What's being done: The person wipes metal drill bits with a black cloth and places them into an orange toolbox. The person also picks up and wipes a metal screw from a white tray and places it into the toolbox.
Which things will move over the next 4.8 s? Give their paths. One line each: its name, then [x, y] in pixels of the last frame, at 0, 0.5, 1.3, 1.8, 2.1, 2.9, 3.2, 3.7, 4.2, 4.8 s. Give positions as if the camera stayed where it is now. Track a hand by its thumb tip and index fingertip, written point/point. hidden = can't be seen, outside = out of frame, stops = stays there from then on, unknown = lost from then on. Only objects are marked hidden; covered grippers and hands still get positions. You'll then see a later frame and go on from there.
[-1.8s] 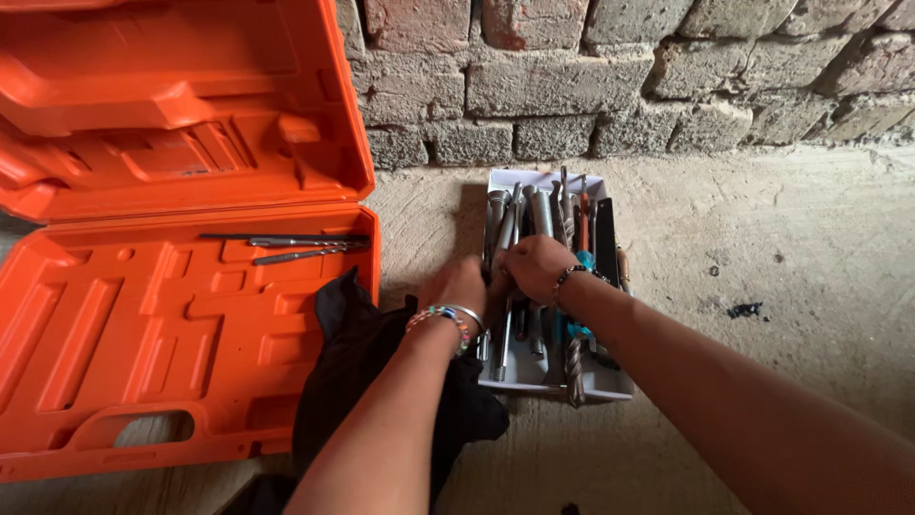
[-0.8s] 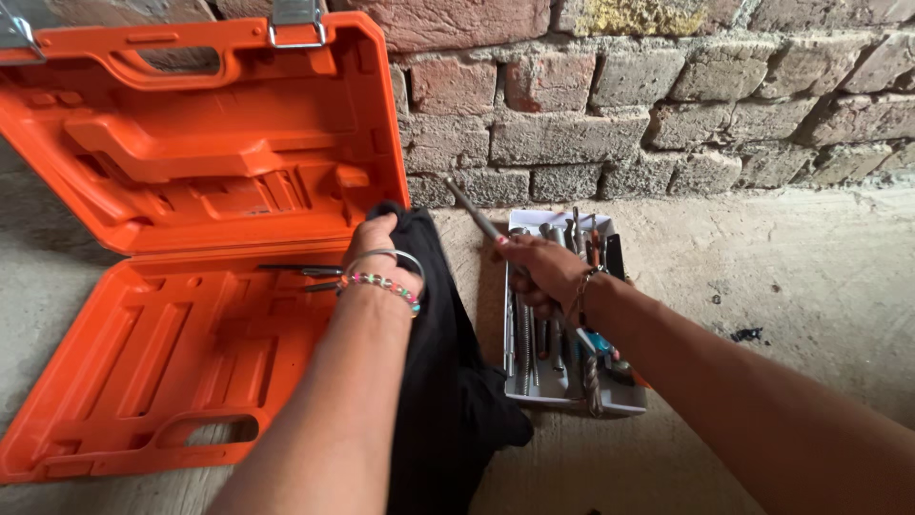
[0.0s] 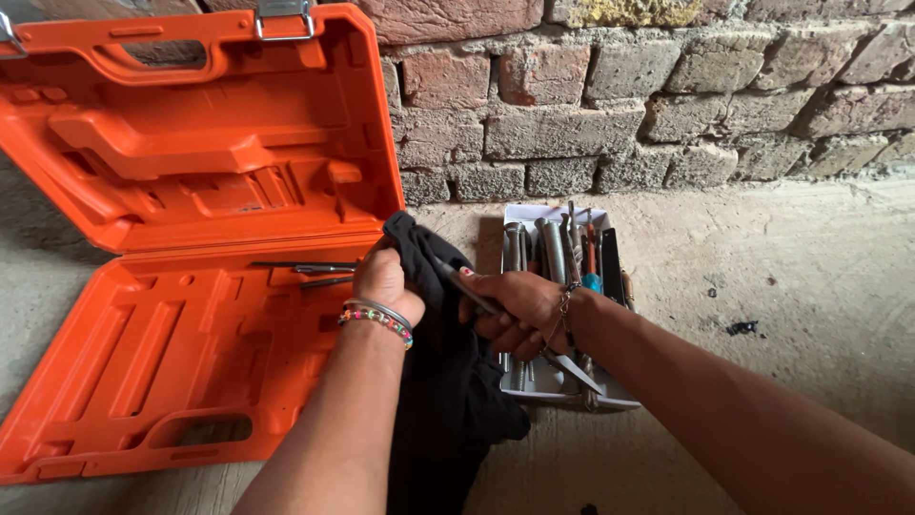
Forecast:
black cloth: [446, 372] [445, 390] [453, 387] [457, 397] [442, 380] [428, 402] [417, 400] [451, 410] [444, 417] [437, 397]
long pointed metal chisel bit: [505, 315] [496, 292] [500, 319] [460, 307] [464, 316] [483, 319] [474, 319] [469, 309] [443, 295] [446, 322]
left hand: [406, 243]/[411, 222] [392, 262]/[392, 272] [407, 245]/[418, 262] [381, 244]/[394, 263] [375, 245]/[393, 243] [364, 273]/[366, 286] [345, 262]/[347, 274] [382, 269]/[404, 269] [365, 263]/[384, 287] [354, 235]/[377, 245]
right hand: [468, 272]/[473, 318] [457, 282]/[487, 289] [463, 286]/[479, 328] [430, 300]/[443, 313] [422, 293]/[434, 310] [441, 320]/[465, 321] [443, 312]/[470, 327] [431, 308]/[446, 305] [415, 301]/[429, 304] [410, 277]/[413, 312]

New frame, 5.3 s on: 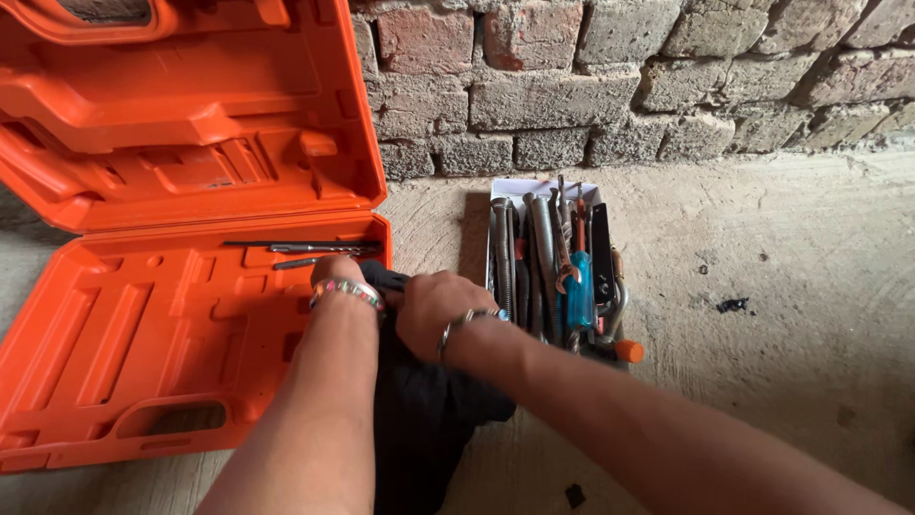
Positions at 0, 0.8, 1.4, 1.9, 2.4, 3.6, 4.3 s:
black cloth: [426, 398] [400, 389] [415, 377] [425, 399] [414, 374] [398, 390] [394, 404]
long pointed metal chisel bit: [429, 300] [447, 296] [449, 327] [453, 328] [465, 324] [446, 288] [457, 276]
left hand: [333, 251]/[354, 267] [306, 245]/[322, 247] [321, 222]/[335, 237] [340, 280]/[355, 286] [351, 206]/[363, 203] [296, 251]/[279, 256] [366, 238]/[361, 263]
right hand: [387, 293]/[417, 302] [401, 300]/[426, 295] [423, 287]/[417, 331] [431, 339]/[444, 332] [435, 284]/[435, 331] [410, 300]/[424, 286] [439, 281]/[438, 278]

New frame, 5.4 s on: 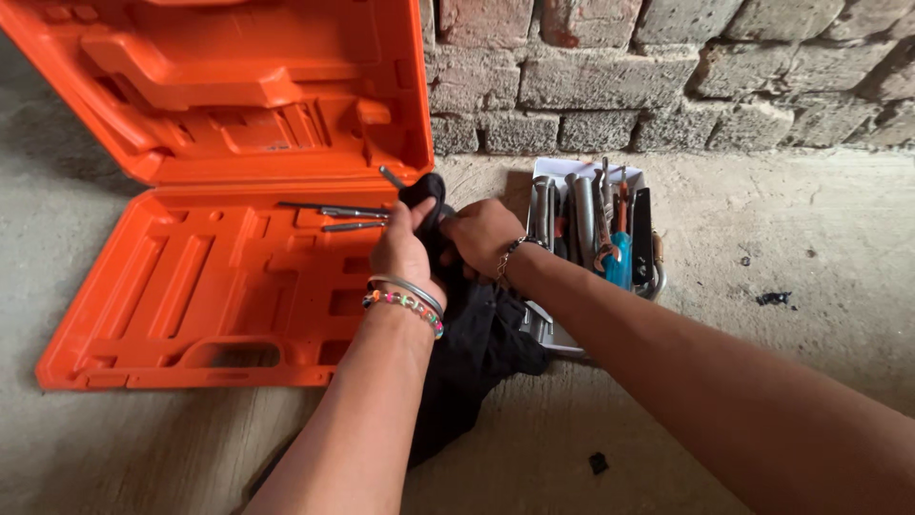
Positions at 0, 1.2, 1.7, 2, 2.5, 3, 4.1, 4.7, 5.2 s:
black cloth: [465, 351] [443, 360] [433, 339] [443, 343] [424, 348] [435, 356] [454, 359] [432, 352] [421, 344]
long pointed metal chisel bit: [466, 243] [456, 251] [434, 245] [427, 234] [436, 266] [419, 250] [445, 274] [466, 216] [453, 218]
left hand: [402, 204]/[430, 207] [383, 203]/[403, 217] [395, 191]/[416, 202] [401, 204]/[419, 226] [331, 196]/[369, 204] [402, 204]/[426, 221] [457, 210]/[470, 217] [411, 229]/[422, 251] [311, 176]/[327, 198]
right hand: [442, 222]/[449, 249] [432, 249]/[442, 245] [433, 223]/[423, 257] [418, 227]/[434, 258] [413, 262]/[437, 266] [420, 251]/[437, 280] [450, 184]/[454, 198] [539, 161]/[532, 168] [492, 207]/[488, 215]

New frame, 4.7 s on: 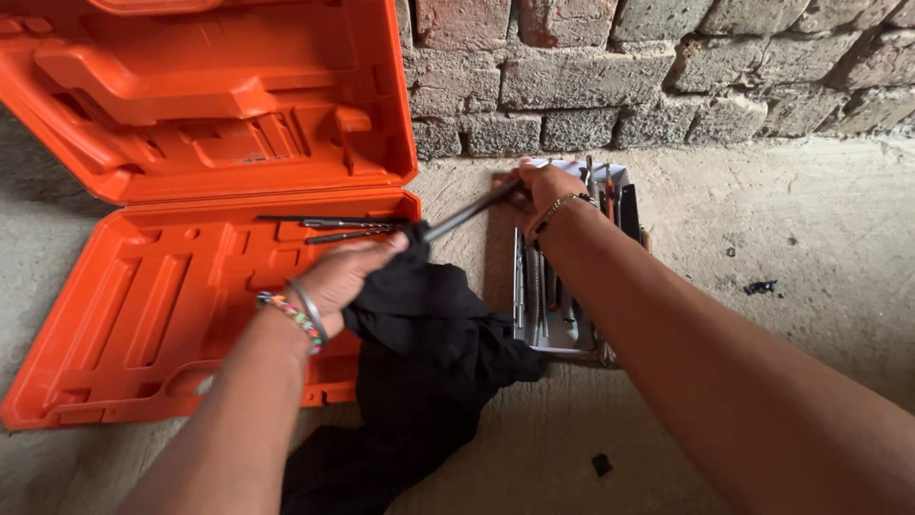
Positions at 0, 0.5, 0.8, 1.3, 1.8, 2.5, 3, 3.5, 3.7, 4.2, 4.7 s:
black cloth: [425, 365] [413, 355] [416, 355] [416, 351] [433, 361] [408, 365] [437, 374] [444, 379] [442, 371] [420, 372] [437, 380]
long pointed metal chisel bit: [455, 222] [440, 225] [455, 255] [456, 269] [476, 300] [457, 292] [468, 310] [477, 318] [481, 312] [456, 315] [467, 299]
left hand: [398, 239]/[410, 260] [291, 187]/[309, 208] [319, 175]/[349, 197] [332, 210]/[347, 203] [393, 211]/[399, 216] [306, 241]/[326, 228] [400, 229]/[418, 236] [400, 229]/[418, 244] [408, 234]/[417, 252] [365, 226]/[391, 228] [418, 209]/[439, 233]
right hand: [527, 163]/[519, 171] [480, 212]/[476, 221] [437, 251]/[470, 287] [466, 255]/[444, 283] [418, 261]/[424, 273] [433, 284]/[456, 297] [430, 253]/[429, 289] [434, 258]/[435, 295] [438, 258]/[446, 297] [428, 262]/[412, 309] [431, 244]/[438, 275]

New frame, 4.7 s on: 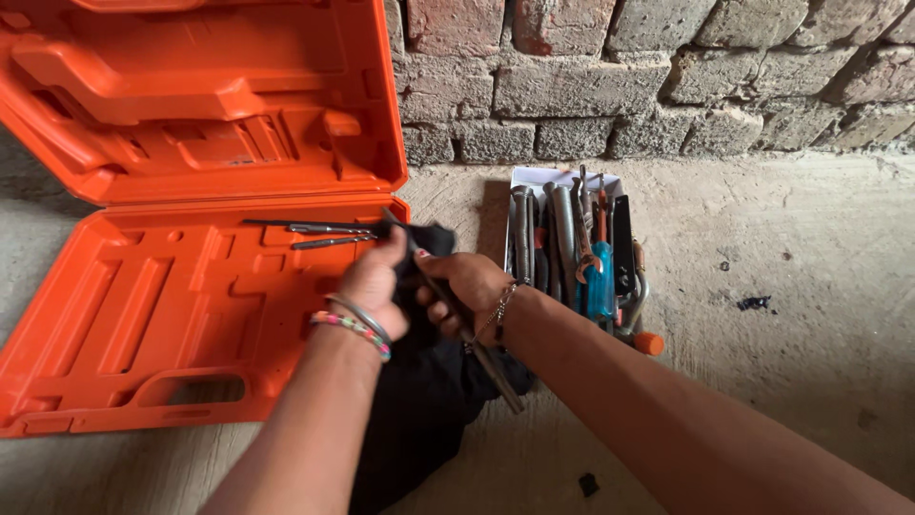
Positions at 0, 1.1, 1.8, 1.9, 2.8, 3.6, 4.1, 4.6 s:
black cloth: [422, 393] [401, 390] [395, 396] [404, 397] [431, 375] [440, 393] stops
long pointed metal chisel bit: [453, 310] [452, 344] [452, 360] [451, 352] [461, 304] [453, 283] [459, 289] [459, 287]
left hand: [404, 219]/[426, 242] [342, 234]/[360, 226] [338, 234]/[352, 236] [351, 234]/[368, 236] [380, 220]/[395, 221] [418, 220]/[409, 230] [438, 249]/[430, 253] [447, 251]/[437, 265]
right hand: [417, 255]/[424, 286] [417, 292]/[408, 331] [409, 305]/[406, 353] [411, 291]/[407, 339] [414, 266]/[432, 286] [440, 270]/[449, 297] [453, 297]/[458, 286] [468, 297]/[465, 282]

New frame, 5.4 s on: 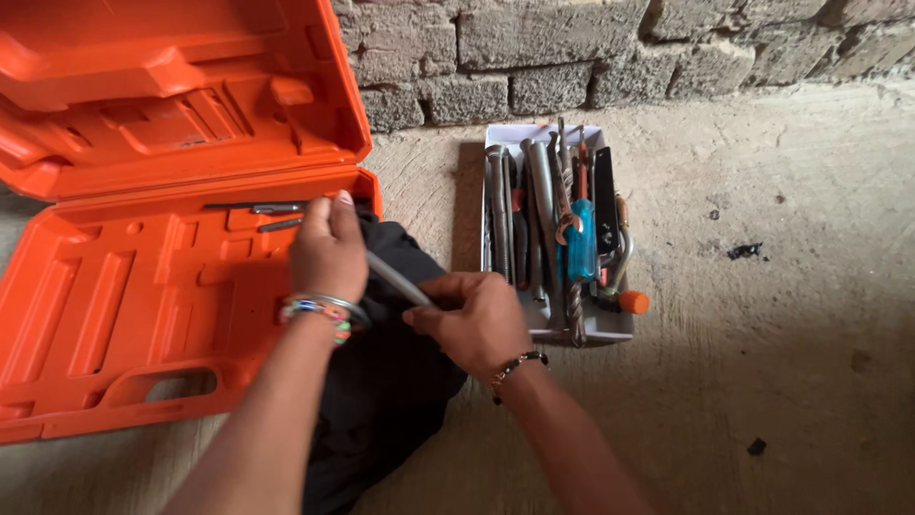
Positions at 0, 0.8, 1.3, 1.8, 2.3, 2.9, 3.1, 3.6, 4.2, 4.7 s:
black cloth: [386, 372] [391, 379] [395, 391] [398, 387] [380, 387] [404, 398] [393, 404] [420, 382] [382, 396] [390, 372]
long pointed metal chisel bit: [417, 296] [411, 295] [394, 285] [406, 306] [397, 280] [417, 309] [424, 304] [403, 354] [479, 258] [417, 294]
left hand: [342, 189]/[342, 219] [344, 230]/[347, 253] [379, 232]/[376, 262] [357, 230]/[364, 250] [353, 219]/[354, 228] [378, 220]/[394, 217] [404, 236]/[420, 253] [436, 284]/[427, 315] [345, 296]/[363, 310] [255, 257]/[290, 259]
right hand: [407, 314]/[416, 303] [435, 314]/[430, 286] [413, 303]/[414, 337] [435, 327]/[431, 305] [412, 304]/[426, 330] [438, 295]/[422, 343] [443, 286]/[420, 351] [450, 246]/[436, 272] [531, 227]/[515, 238] [468, 275]/[467, 284]

